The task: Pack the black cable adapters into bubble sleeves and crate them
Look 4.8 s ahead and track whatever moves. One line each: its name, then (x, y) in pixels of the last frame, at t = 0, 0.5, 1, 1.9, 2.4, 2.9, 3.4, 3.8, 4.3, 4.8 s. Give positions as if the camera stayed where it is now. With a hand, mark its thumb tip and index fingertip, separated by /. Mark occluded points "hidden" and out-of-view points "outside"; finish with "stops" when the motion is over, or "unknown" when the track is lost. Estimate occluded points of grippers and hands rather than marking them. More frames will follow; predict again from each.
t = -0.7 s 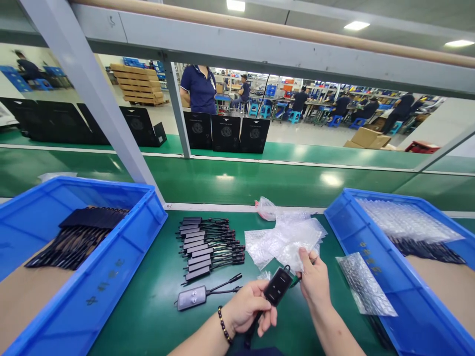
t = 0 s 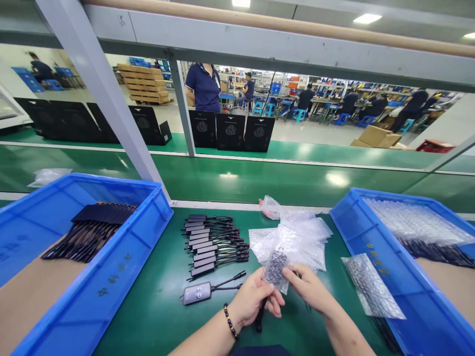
black cable adapter: (275, 269) (287, 259) (278, 281) (286, 277) (362, 277) (360, 275) (356, 279) stops
black cable adapter: (197, 293) (197, 293) (197, 293) (197, 293) (200, 291) (202, 296) (265, 267) (265, 275) stops
clear bubble sleeve: (283, 257) (293, 256) (283, 286) (293, 286) (362, 277) (360, 275) (358, 284) stops
green utility knife: (307, 302) (314, 295) (310, 307) (390, 321) (427, 327) (434, 334) (393, 322) (360, 312) (319, 300) hidden
left hand: (276, 282)/(279, 275) (280, 295)/(287, 282) (273, 283)/(285, 288) (289, 310)/(285, 286) (196, 300)/(201, 283) (197, 296)/(194, 275) (261, 256)/(265, 255) (258, 256)/(274, 264) (260, 258)/(272, 267) (262, 259)/(272, 267)
right hand: (282, 269)/(289, 284) (293, 266)/(305, 282) (285, 299)/(292, 315) (298, 286)/(307, 304) (364, 276)/(360, 283) (365, 275)/(367, 276) (263, 307)/(268, 326) (285, 278)/(285, 281) (278, 265)/(280, 276) (277, 265)/(280, 278)

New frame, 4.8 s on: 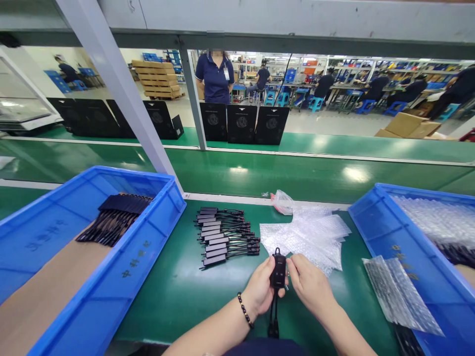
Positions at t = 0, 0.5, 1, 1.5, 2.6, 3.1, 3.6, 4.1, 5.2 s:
black cable adapter: (278, 271) (278, 271) (269, 261) (278, 250) (291, 263) (298, 249) (279, 265) (369, 273) (367, 281)
clear bubble sleeve: hidden hidden (313, 245) (313, 243) (300, 253) (303, 263) (288, 277) (370, 277) (368, 286)
green utility knife: hidden hidden hidden hidden (332, 308) (342, 311) (396, 328) (446, 344) hidden
left hand: (274, 254)/(284, 263) (274, 254)/(284, 262) (271, 250)/(274, 255) (282, 265)/(281, 261) (292, 279)/(286, 252) (299, 288)/(299, 272) (301, 292)/(301, 280) (297, 288)/(295, 282) (226, 262)/(225, 243)
right hand: (290, 261)/(292, 273) (289, 259)/(291, 274) (285, 262)/(290, 275) (311, 244)/(317, 236) (297, 267)/(309, 282) (303, 271)/(312, 283) (289, 277)/(291, 288) (371, 275)/(366, 281) (315, 270)/(314, 274)

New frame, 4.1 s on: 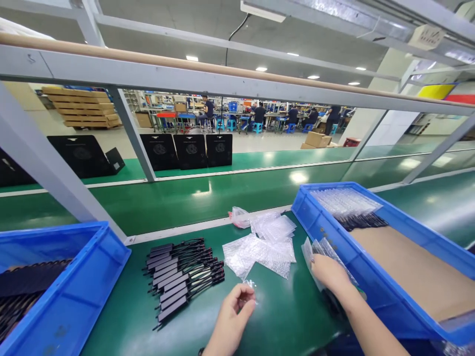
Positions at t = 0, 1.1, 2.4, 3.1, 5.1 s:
black cable adapter: (172, 310) (174, 301) (231, 292) (230, 291) (246, 290)
clear bubble sleeve: hidden hidden hidden (259, 255) (273, 250)
green utility knife: (361, 293) hidden hidden hidden (281, 281)
left hand: (255, 299)/(255, 295) (179, 306)/(177, 283) (224, 278)/(239, 292) (223, 278)/(234, 289) (246, 306)/(253, 299)
right hand: (312, 260)/(312, 267) (267, 275)/(269, 279) (241, 278)/(246, 288) (241, 278)/(253, 294) (275, 242)/(278, 253)

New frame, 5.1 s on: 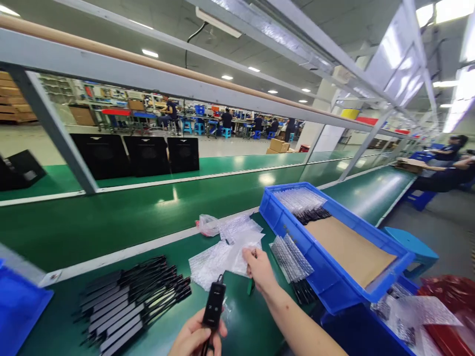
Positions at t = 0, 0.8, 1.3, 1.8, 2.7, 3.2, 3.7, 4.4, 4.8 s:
black cable adapter: (215, 305) (219, 291) (221, 273) (207, 299) (279, 257) (276, 252) (277, 262) stops
black cable adapter: (122, 336) (122, 336) (122, 336) (122, 336) (122, 336) (154, 311) (177, 292) (204, 284) (205, 286)
clear bubble sleeve: (242, 255) (219, 276) (222, 285) (213, 307) (280, 258) (276, 252) (278, 265) stops
green utility knife: (251, 286) (252, 299) (252, 308) (281, 290) (315, 270) (313, 269) hidden hidden hidden
left hand: (215, 323)/(223, 313) (212, 313)/(213, 287) (217, 326)/(224, 296) (213, 321)/(221, 305) unknown
right hand: (244, 246)/(248, 258) (215, 299)/(229, 307) (218, 290)/(232, 294) (206, 307)/(218, 316) (282, 254)/(283, 258) (276, 250)/(278, 252) (192, 354)/(201, 351) (211, 322)/(219, 339) (209, 323)/(218, 340)

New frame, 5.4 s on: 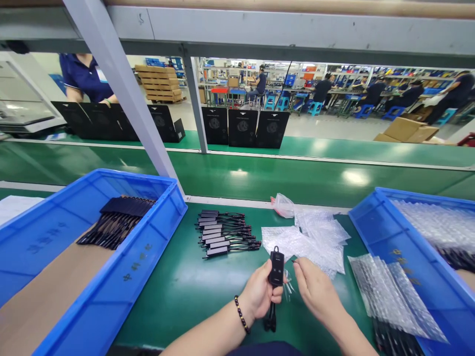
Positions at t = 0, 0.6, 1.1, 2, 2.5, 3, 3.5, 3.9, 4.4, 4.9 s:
black cable adapter: (276, 269) (277, 270) (277, 269) (261, 261) (245, 268) (266, 278) (284, 278) (290, 279) (288, 261) (293, 273)
clear bubble sleeve: hidden hidden hidden (315, 242) (329, 240) (335, 256) (339, 273) (325, 277) (328, 286) (362, 324)
left hand: (271, 256)/(283, 264) (273, 258)/(281, 265) (272, 258)/(279, 266) (265, 266)/(259, 262) (250, 293)/(249, 285) (274, 312)/(276, 293) (293, 310)/(298, 296) (297, 307)/(296, 277) (298, 301)/(297, 283) (311, 307)/(314, 295)
right hand: (295, 266)/(296, 275) (288, 260)/(290, 271) (288, 257)/(293, 272) (281, 273)/(289, 283) (322, 245)/(323, 245) (343, 245)/(338, 240) (313, 262)/(318, 274) (310, 268)/(316, 282) (306, 275)/(311, 289) (312, 304)/(322, 319)

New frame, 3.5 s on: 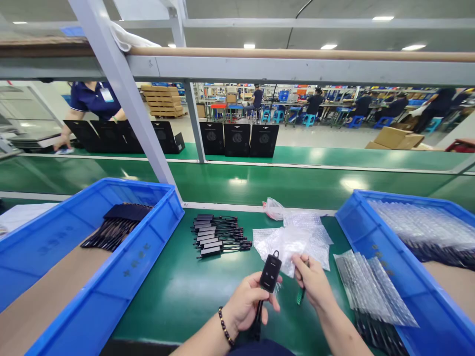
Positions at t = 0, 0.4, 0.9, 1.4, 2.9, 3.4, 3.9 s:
black cable adapter: (270, 274) (277, 275) (275, 258) (281, 268) (346, 276) (335, 283) hidden
clear bubble sleeve: (295, 249) (283, 251) (281, 255) (300, 277) (377, 278) (362, 283) hidden
green utility knife: (301, 294) (305, 293) (305, 295) hidden (293, 302) stops
bunch of bubble-sleeved adapters: (373, 288) (373, 288) (373, 288) (373, 288) (373, 280) (362, 299) (362, 322)
left hand: (272, 294)/(277, 283) (276, 294)/(279, 270) (277, 288)/(279, 275) (288, 292)/(293, 284) (346, 261)/(345, 267) (345, 258)/(345, 274) (373, 280)/(363, 280)
right hand: (292, 254)/(298, 267) (289, 259)/(296, 273) (284, 264)/(290, 279) (289, 289)/(298, 303) (369, 282)/(382, 275) (392, 328)/(393, 292) outside/(354, 290)

